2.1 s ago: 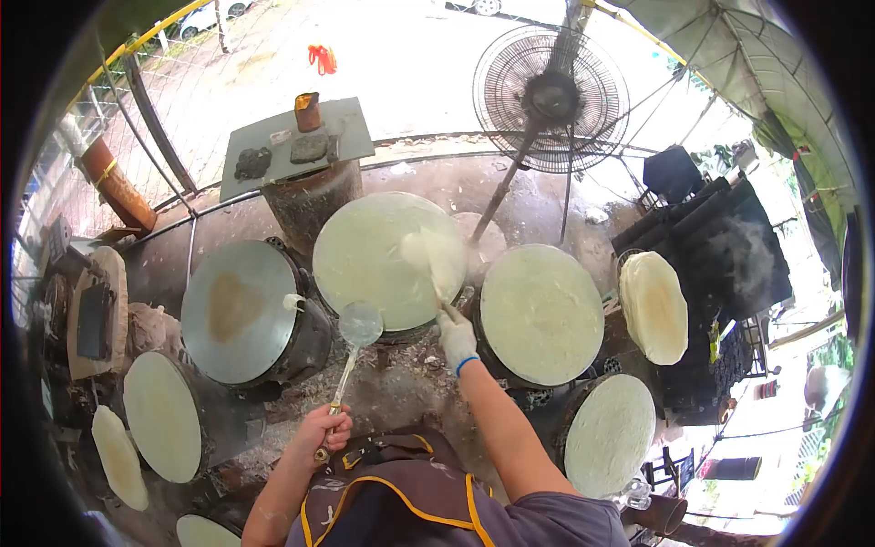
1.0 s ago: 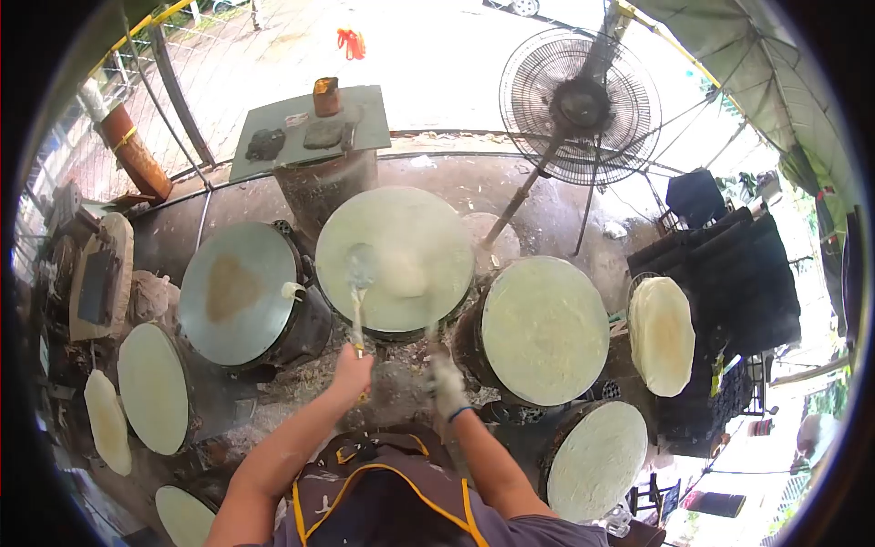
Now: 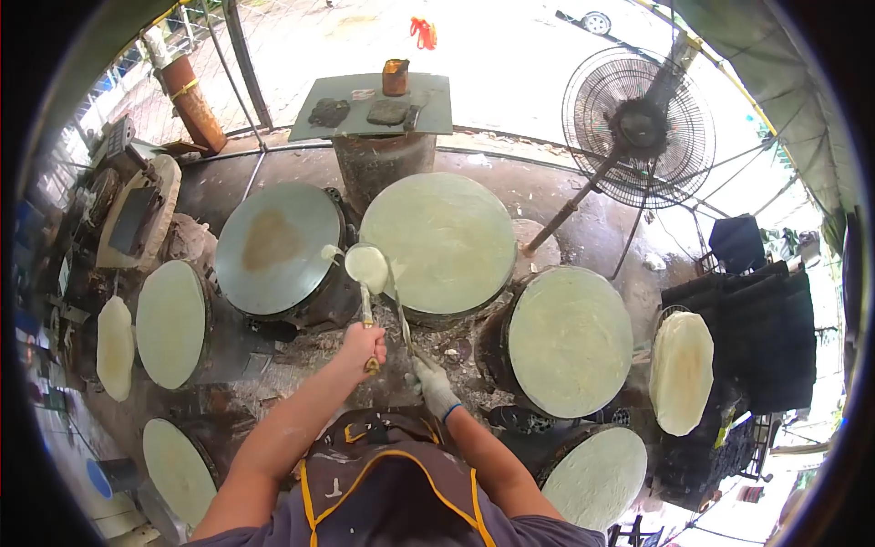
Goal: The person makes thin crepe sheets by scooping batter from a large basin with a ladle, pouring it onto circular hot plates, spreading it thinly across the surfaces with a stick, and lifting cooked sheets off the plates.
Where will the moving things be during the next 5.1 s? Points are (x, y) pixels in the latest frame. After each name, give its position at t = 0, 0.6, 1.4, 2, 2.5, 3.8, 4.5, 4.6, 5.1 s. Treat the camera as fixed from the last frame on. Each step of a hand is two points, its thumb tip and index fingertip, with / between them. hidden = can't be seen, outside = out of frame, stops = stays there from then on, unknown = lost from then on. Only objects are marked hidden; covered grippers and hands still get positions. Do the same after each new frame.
long-handled metal ladle: (366, 295) (325, 313) (226, 317) (192, 292) (199, 292) (264, 261) (257, 215) (274, 216) (255, 210)
long flat spreading stick: (406, 332) (421, 326) (331, 308) (333, 261) (439, 258) (517, 185) (366, 250) (348, 254) (299, 245)
left hand: (382, 330)/(374, 333) (323, 349)/(327, 351) (229, 363)/(233, 357) (191, 332)/(195, 328) (194, 338)/(198, 334) (255, 314)/(264, 309) (262, 286)/(259, 278) (272, 277)/(266, 266) (242, 253)/(241, 239)
right hand: (416, 362)/(415, 352) (438, 343)/(433, 339) (349, 330)/(350, 319) (332, 301)/(343, 281) (465, 232)/(456, 232) (514, 186)/(517, 185) (367, 271)/(370, 262) (348, 272)/(352, 264) (294, 261)/(309, 260)

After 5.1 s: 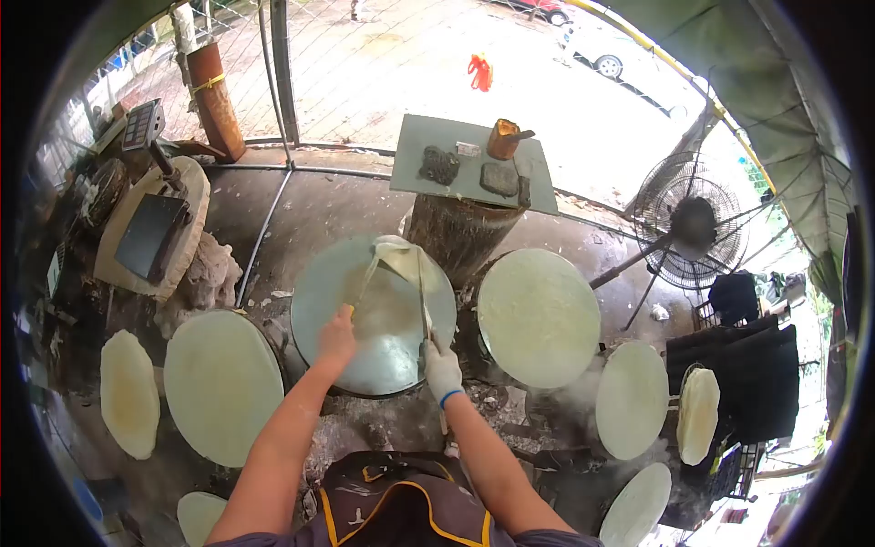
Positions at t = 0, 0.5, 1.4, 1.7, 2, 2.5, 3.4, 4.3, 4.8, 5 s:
long-handled metal ladle: (369, 276) (329, 277) (267, 300) (248, 297) (235, 331) (222, 405) (266, 462) (233, 511) (230, 522) (246, 520)
long flat spreading stick: (428, 325) (420, 335) (392, 326) (364, 314) (362, 320) (397, 299) (406, 292) (349, 427) (381, 427) (397, 428)
left hand: (351, 327)/(349, 310) (301, 329)/(302, 309) (260, 368)/(253, 351) (269, 366)/(270, 355) (265, 391)/(264, 379) (262, 455)/(260, 440) (310, 500)/(307, 485) outside/(263, 546) outside outside
right hand: (428, 345)/(435, 340) (415, 344)/(421, 336) (410, 340)/(408, 335) (384, 326)/(381, 319) (380, 330)/(375, 330) (402, 294)/(397, 296) (414, 298)/(416, 304) (347, 438)/(345, 429) (371, 443)/(371, 437) (393, 445)/(392, 442)

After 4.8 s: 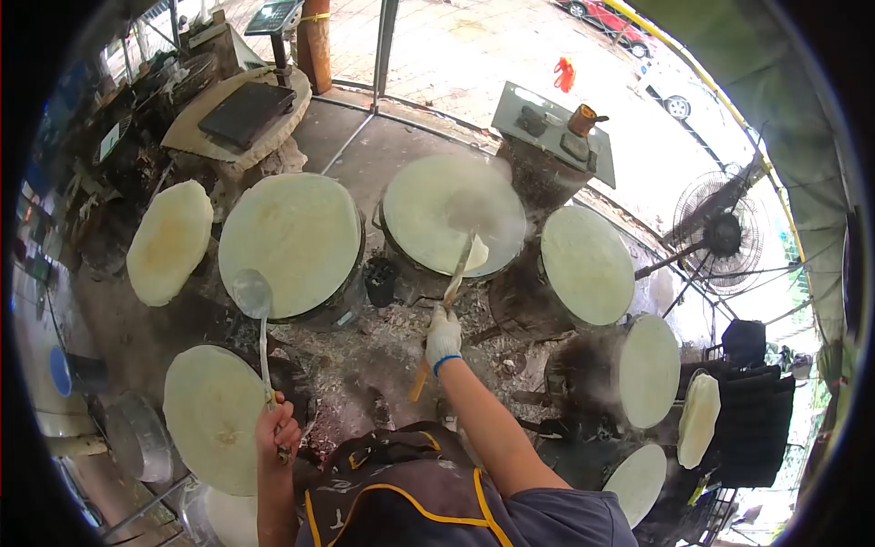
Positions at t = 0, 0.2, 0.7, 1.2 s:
long-handled metal ladle: (262, 341) (289, 335) (417, 301) (468, 283)
long flat spreading stick: (450, 295) (461, 304) (520, 274) (521, 299)
left hand: (277, 407)/(280, 397) (300, 400)/(304, 392) (433, 368)/(432, 360) (485, 350)/(480, 339)
right hand: (437, 307)/(434, 307) (454, 319)/(450, 320) (522, 297)/(517, 296) (539, 316)/(532, 316)

